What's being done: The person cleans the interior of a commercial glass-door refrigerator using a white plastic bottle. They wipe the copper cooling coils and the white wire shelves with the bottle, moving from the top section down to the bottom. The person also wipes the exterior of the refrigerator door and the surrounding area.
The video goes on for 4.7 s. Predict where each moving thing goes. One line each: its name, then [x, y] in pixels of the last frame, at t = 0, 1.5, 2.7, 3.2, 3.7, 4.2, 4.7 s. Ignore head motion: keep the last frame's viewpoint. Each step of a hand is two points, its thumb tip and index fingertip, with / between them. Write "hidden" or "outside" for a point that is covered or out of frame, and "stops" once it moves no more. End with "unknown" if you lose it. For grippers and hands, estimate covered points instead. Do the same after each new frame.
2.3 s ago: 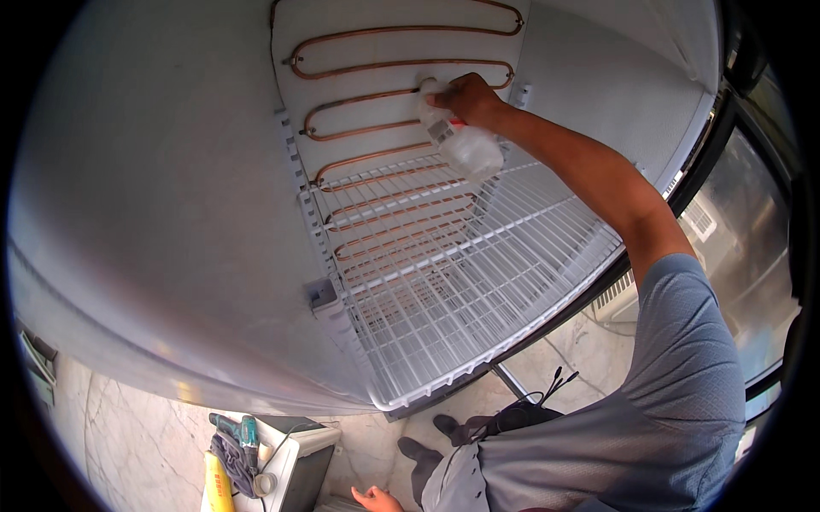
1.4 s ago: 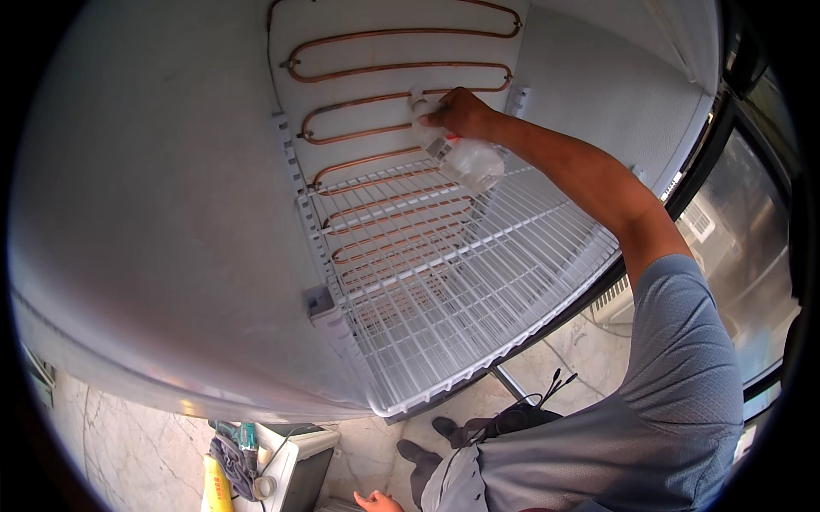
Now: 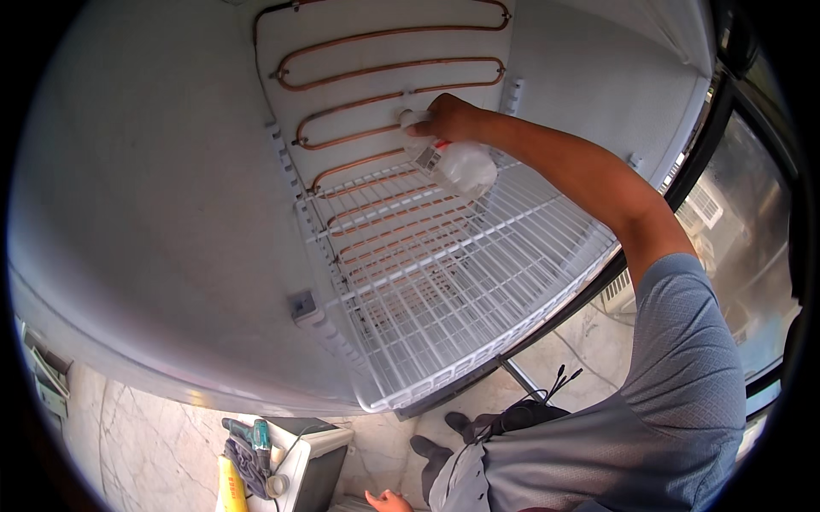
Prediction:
clear plastic bottle with white cap: [450, 155] [396, 154] [365, 165] [366, 172] [384, 165] [449, 136] [667, 280]
red and white bottle label: [434, 152] [381, 155] [346, 161] [344, 169] [365, 161] [433, 131] [657, 310]
left hand: [387, 491]/[367, 491] [389, 493]/[367, 491] [385, 500]/[362, 498] [384, 498]/[361, 495] [388, 500]/[365, 499] [374, 487]/[350, 484] [352, 452]/[327, 444]
right hand: [409, 136]/[434, 130] [353, 129]/[381, 123] [321, 138]/[348, 134] [319, 149]/[344, 141] [342, 142]/[370, 140] [400, 82]/[420, 78] [688, 257]/[668, 213]

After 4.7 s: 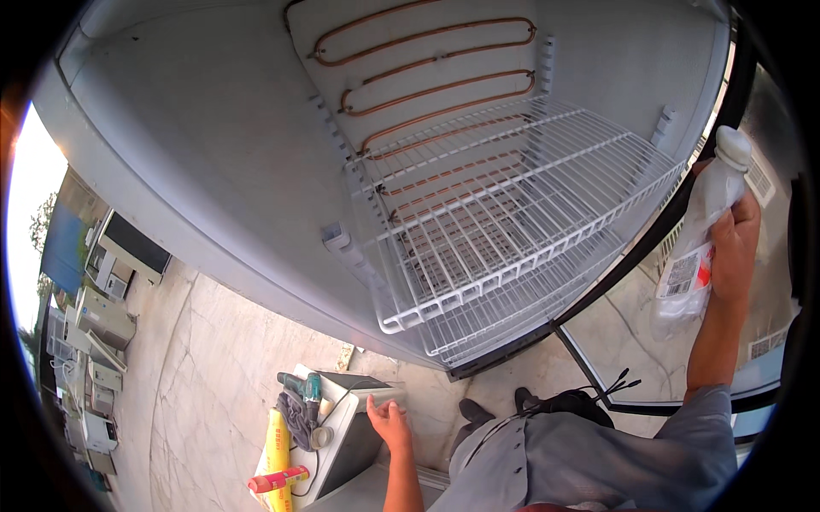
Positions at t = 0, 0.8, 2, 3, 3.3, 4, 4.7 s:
clear plastic bottle with white cap: [696, 239] [628, 336] [629, 334] [612, 339] stops
red and white bottle label: [685, 273] [622, 349] [627, 344] [611, 349] stops
left hand: [393, 406]/[371, 397] [321, 251]/[158, 281] [305, 237]/[170, 265] [274, 250]/[181, 264] [271, 252]/[181, 265] [274, 250]/[176, 269] [266, 255]/[175, 272]
right hand: [715, 214]/[698, 168] [627, 325]/[635, 302] [644, 315]/[631, 293] [610, 324]/[607, 307] [609, 323]/[609, 303] [610, 329]/[613, 309] [613, 330]/[613, 311]

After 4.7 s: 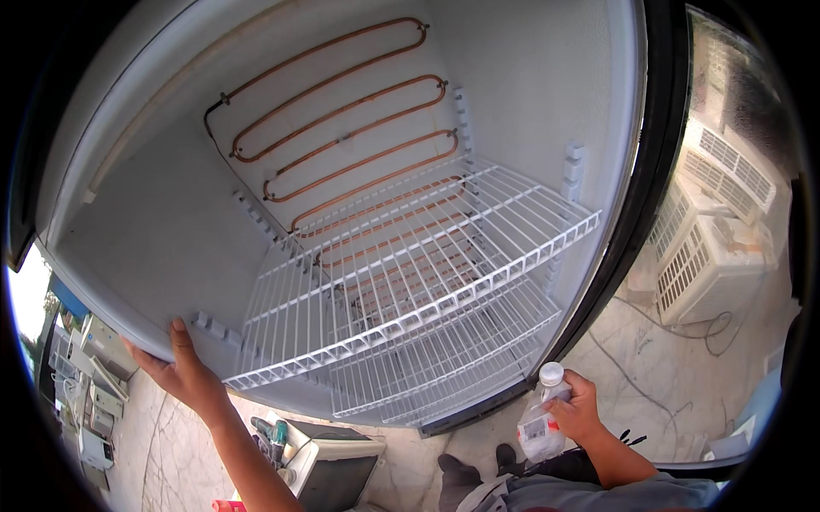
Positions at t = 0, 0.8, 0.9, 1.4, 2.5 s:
left hand: [168, 321]/[130, 322] [164, 321]/[136, 315] [163, 319]/[133, 315] [159, 323]/[149, 313] [170, 313]/[160, 307]
right hand: [544, 404]/[545, 384] [541, 405]/[545, 381] [540, 405]/[544, 381] [541, 421]/[549, 395] [547, 406]/[547, 388]

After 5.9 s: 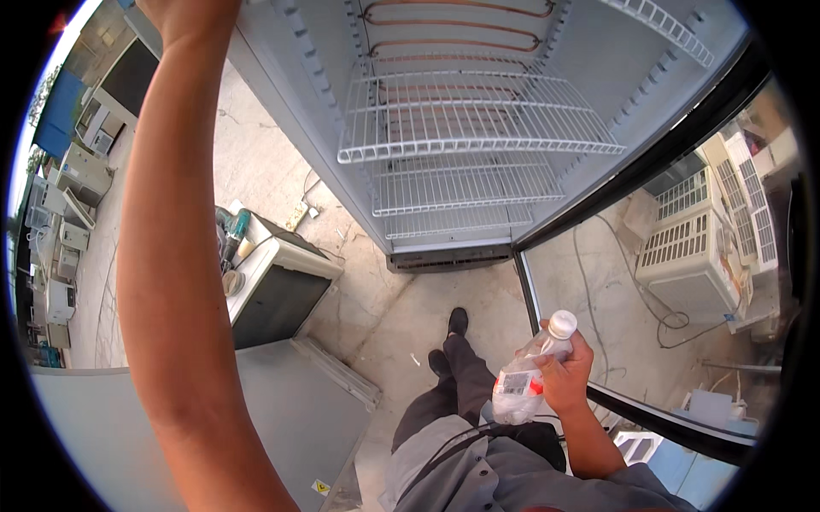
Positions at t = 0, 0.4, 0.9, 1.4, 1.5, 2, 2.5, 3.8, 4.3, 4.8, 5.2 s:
clear plastic bottle with white cap: [529, 372] [626, 320] hidden outside outside outside outside outside outside outside outside
red and white bottle label: [520, 384] [586, 322] hidden outside outside outside outside outside outside outside outside
right hand: [529, 357]/[538, 329] [650, 308]/[653, 252] unknown

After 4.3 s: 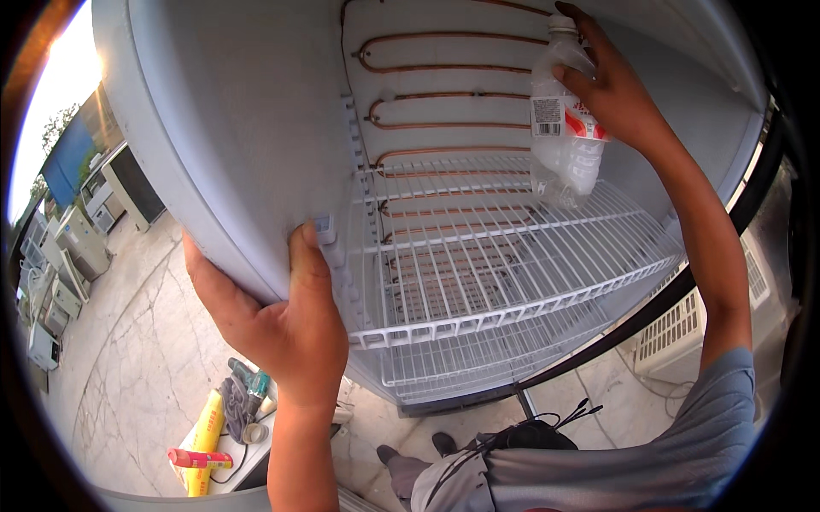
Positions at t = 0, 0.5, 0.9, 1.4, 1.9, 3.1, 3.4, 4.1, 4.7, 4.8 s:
clear plastic bottle with white cap: [565, 118] [563, 159] [566, 115] [552, 132] [570, 101] [681, 181] [690, 234] [692, 308] [664, 372] [664, 373]
red and white bottle label: [565, 118] [564, 149] [572, 97] [551, 114] [552, 193] [561, 196] [546, 184] [515, 321] [433, 494] [433, 494]
left hand: [297, 226]/[220, 204] [294, 228]/[215, 209] [288, 232]/[213, 215] [288, 227]/[217, 215] [288, 229]/[214, 216] [538, 210]/[547, 212] [539, 196]/[538, 196] [270, 484]/[247, 451] [417, 138]/[452, 115] [410, 148]/[455, 125]
right hand: [563, 69]/[562, 13] [574, 85]/[584, 65] [579, 70]/[591, 60] [553, 73]/[552, 83] [580, 51]/[562, 70] [715, 121]/[682, 123] [729, 177]/[698, 178] [729, 283]/[699, 279] [691, 365]/[666, 357] [689, 364]/[667, 358]

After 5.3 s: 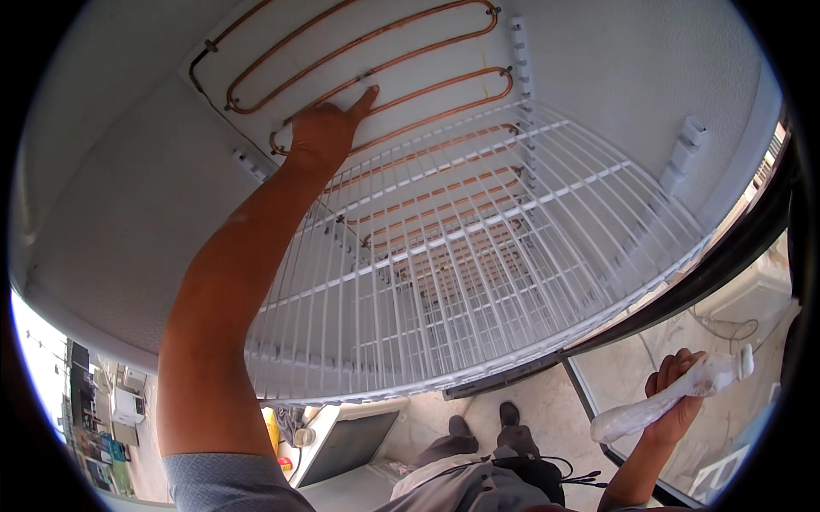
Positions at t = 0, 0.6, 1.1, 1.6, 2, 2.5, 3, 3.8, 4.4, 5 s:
clear plastic bottle with white cap: [670, 396] [667, 394] [666, 391] [665, 390] [665, 389] [664, 391] [640, 390] [632, 404] [652, 405] [647, 398]
left hand: [329, 127]/[369, 90] [335, 120]/[354, 69] [330, 130]/[367, 88] [317, 127]/[342, 79] [317, 131]/[337, 81] [330, 139]/[338, 108] [300, 134]/[291, 106] [138, 339]/[75, 322] [285, 180]/[265, 128] [308, 187]/[295, 130]
right hand: [703, 383]/[681, 371] [696, 382]/[678, 366] [694, 381]/[675, 363] [694, 378]/[672, 362] [694, 377]/[673, 361] [692, 383]/[674, 361] [666, 391]/[661, 338] [658, 393]/[674, 328] [682, 385]/[692, 343] [678, 381]/[688, 335]

